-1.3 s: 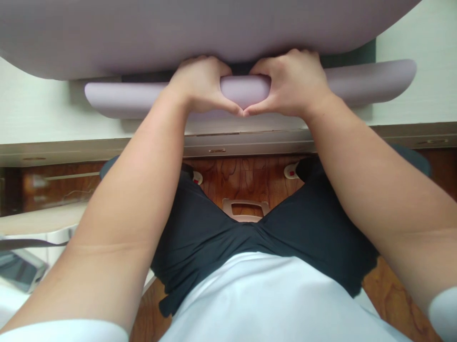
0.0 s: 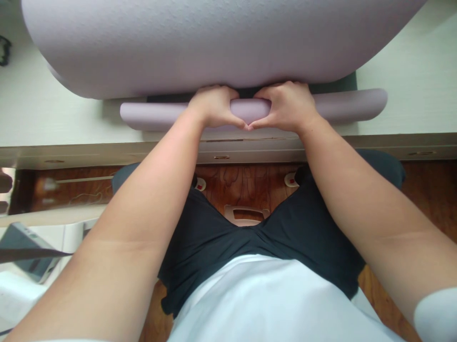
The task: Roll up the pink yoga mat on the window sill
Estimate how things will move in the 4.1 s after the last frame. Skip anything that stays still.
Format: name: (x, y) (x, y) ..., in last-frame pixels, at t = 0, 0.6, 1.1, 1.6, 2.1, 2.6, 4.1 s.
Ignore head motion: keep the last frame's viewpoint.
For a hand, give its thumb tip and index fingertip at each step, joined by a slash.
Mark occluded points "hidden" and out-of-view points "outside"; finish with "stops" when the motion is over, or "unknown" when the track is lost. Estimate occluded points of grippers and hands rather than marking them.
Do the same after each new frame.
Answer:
pink yoga mat: (230, 52) (225, 43) (225, 57) (225, 52) (228, 44) (224, 48) (223, 40)
left hand: (247, 129)/(238, 109) (243, 130)/(236, 108) (244, 130)/(238, 108) (246, 130)/(240, 107) (251, 124)/(242, 106) (252, 95)/(249, 98) (236, 91)/(232, 100)
right hand: (248, 128)/(253, 102) (247, 130)/(255, 99) (248, 129)/(252, 102) (246, 112)/(251, 102) (251, 104)/(253, 96) (248, 99)/(250, 83) (260, 84)/(261, 93)

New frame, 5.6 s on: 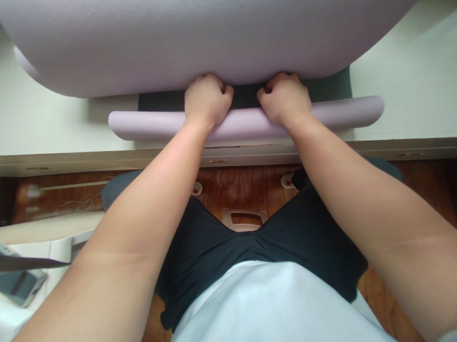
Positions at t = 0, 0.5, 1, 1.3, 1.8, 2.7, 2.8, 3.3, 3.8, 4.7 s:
pink yoga mat: (218, 49) (219, 44) (218, 34) (217, 37) (219, 28) (220, 32) (217, 31) (217, 29) (218, 26) (224, 25)
left hand: (233, 89)/(228, 87) (235, 85)/(228, 90) (238, 89)/(224, 97) (240, 104)/(229, 99) (233, 94)/(224, 101) (234, 91)/(224, 91) (232, 88)/(224, 89) (235, 91)/(225, 88) (235, 92)/(225, 88) (235, 94)/(226, 92)
right hand: (259, 89)/(261, 95) (260, 88)/(261, 93) (265, 89)/(265, 97) (263, 88)/(263, 97) (259, 79)/(261, 92) (255, 93)/(263, 98) (255, 91)/(263, 96) (255, 91)/(264, 96) (257, 86)/(264, 90) (258, 88)/(264, 90)

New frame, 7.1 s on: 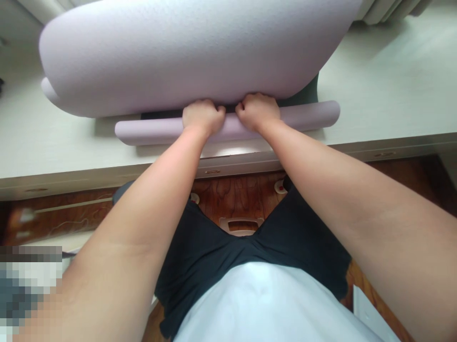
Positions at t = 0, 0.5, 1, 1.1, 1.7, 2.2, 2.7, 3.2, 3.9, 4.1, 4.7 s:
left hand: (221, 107)/(213, 108) (225, 113)/(216, 114) (223, 111)/(213, 111) (223, 112)/(214, 112) (225, 116)/(216, 115) (224, 115)/(215, 117) (220, 115)/(214, 117) (227, 119)/(221, 122) (226, 113)/(216, 114) (226, 112)/(218, 114) (224, 110)/(218, 113)
right hand: (236, 101)/(243, 106) (239, 109)/(245, 111) (239, 107)/(245, 111) (239, 108)/(245, 112) (239, 111)/(245, 116) (239, 122)/(243, 123) (238, 118)/(243, 119) (237, 115)/(243, 118) (239, 110)/(243, 115) stops

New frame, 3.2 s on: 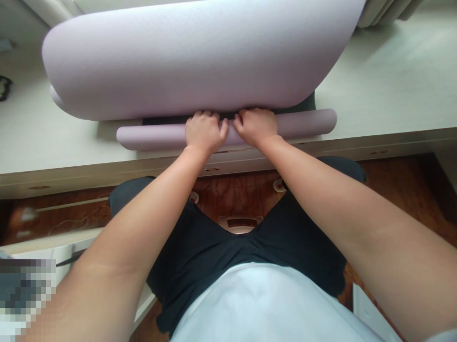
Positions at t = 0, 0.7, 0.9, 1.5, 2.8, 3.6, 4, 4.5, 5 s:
left hand: (225, 119)/(219, 122) (224, 113)/(215, 114) (224, 112)/(216, 114) (223, 110)/(217, 113) (225, 113)/(217, 114) (225, 115)/(215, 121) (225, 116)/(216, 122) (225, 118)/(215, 124) (226, 117)/(218, 122)

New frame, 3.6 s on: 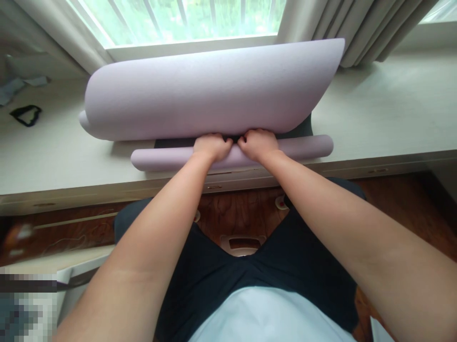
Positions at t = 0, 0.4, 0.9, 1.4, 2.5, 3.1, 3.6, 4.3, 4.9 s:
left hand: (231, 139)/(221, 143) (231, 139)/(222, 144) (231, 141)/(221, 146) (232, 140)/(224, 144) (233, 149)/(224, 152) (232, 143)/(223, 149) (232, 143)/(223, 148) (232, 137)/(223, 141) (233, 139)/(224, 142)

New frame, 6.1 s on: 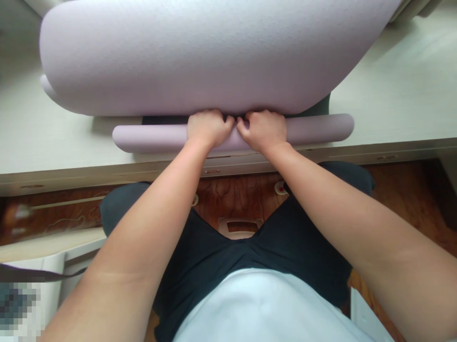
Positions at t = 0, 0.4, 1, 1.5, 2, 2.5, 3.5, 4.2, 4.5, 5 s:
right hand: (238, 118)/(247, 121) (239, 118)/(248, 119) (240, 114)/(247, 114) (239, 109)/(249, 111) (237, 109)/(245, 109) (237, 109)/(246, 111) (240, 112)/(248, 117) stops

